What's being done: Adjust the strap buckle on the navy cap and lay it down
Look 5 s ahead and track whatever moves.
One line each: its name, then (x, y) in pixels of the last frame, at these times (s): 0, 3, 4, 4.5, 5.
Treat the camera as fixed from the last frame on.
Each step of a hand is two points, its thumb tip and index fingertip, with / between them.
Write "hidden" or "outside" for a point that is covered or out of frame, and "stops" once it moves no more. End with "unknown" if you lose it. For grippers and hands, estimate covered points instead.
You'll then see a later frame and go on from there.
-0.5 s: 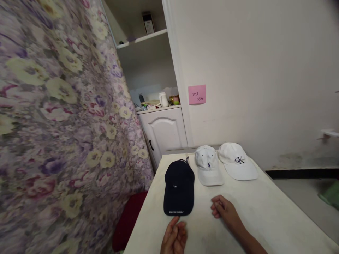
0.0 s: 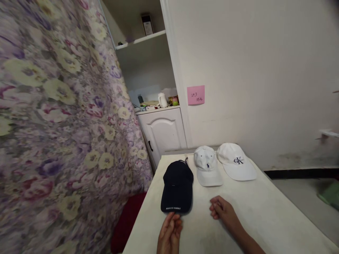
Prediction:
navy baseball cap: (177, 186) (215, 213) (215, 211) (215, 210) (217, 212)
left hand: (175, 219)/(173, 213) (196, 216)/(197, 208) (195, 212)/(199, 212) unknown
right hand: (210, 201)/(211, 204) (231, 195)/(223, 198) (230, 194)/(223, 195) (230, 195)/(224, 196) (233, 192)/(221, 194)

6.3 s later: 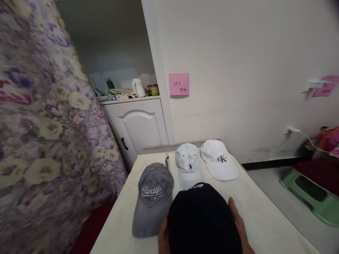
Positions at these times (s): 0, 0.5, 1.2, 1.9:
navy baseball cap: (202, 222) (203, 222) (212, 245) outside
left hand: (170, 220)/(167, 217) (171, 219)/(169, 212) (169, 223)/(170, 220) outside
right hand: (229, 197)/(204, 202) (226, 194)/(203, 200) (246, 226)/(227, 209) outside

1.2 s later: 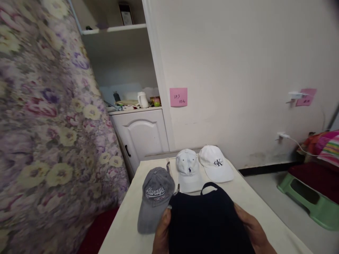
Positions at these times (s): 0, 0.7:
navy baseball cap: (207, 224) outside
left hand: (173, 209)/(174, 208) (211, 249)/(211, 248)
right hand: (232, 209)/(219, 198) outside

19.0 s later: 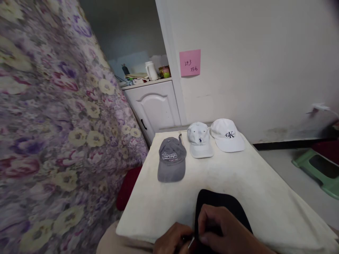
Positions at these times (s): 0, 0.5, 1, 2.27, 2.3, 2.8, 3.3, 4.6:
navy baseball cap: (220, 213) (215, 214) (209, 216) (210, 216) (210, 216) (214, 215) stops
right hand: (205, 242)/(201, 237) (200, 245)/(192, 244) (200, 245)/(193, 249) (202, 240)/(208, 246) (202, 237)/(208, 246) outside (210, 250)/outside outside

